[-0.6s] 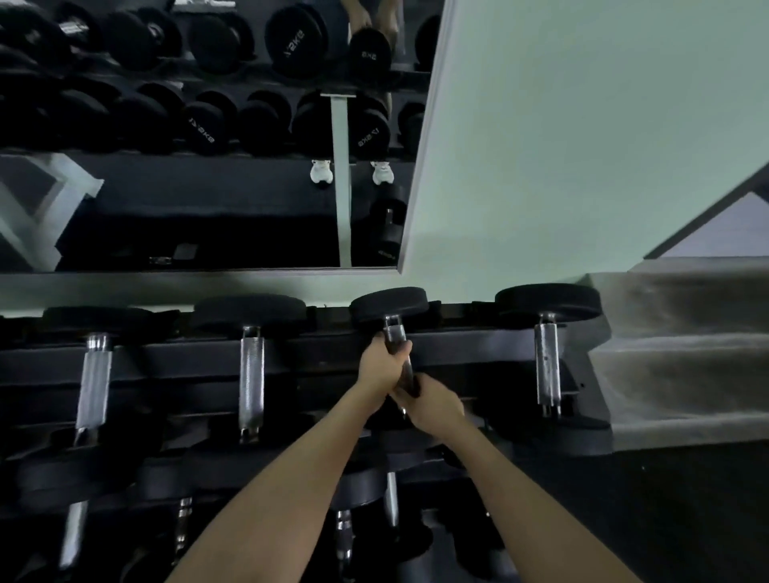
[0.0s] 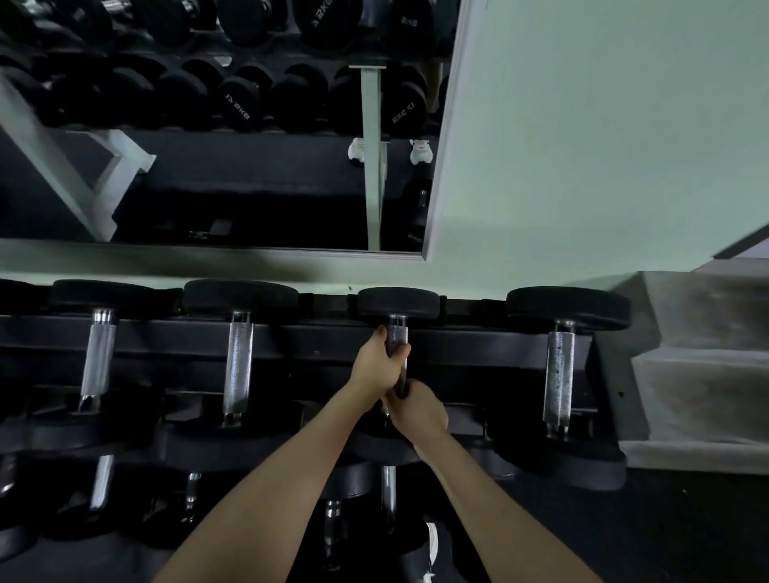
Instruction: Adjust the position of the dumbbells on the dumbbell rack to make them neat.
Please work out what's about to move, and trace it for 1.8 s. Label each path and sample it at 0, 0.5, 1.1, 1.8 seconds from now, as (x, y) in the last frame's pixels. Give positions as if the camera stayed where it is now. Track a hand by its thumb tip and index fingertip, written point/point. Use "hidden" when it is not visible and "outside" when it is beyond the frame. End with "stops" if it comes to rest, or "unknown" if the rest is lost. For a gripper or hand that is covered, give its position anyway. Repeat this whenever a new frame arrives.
left hand: (405, 344)/(398, 340) (403, 347)/(398, 339) (502, 377)/(490, 383) (549, 428)/(532, 433)
right hand: (382, 384)/(392, 397) (376, 385)/(388, 401) (571, 354)/(578, 363) (553, 344)/(540, 343)

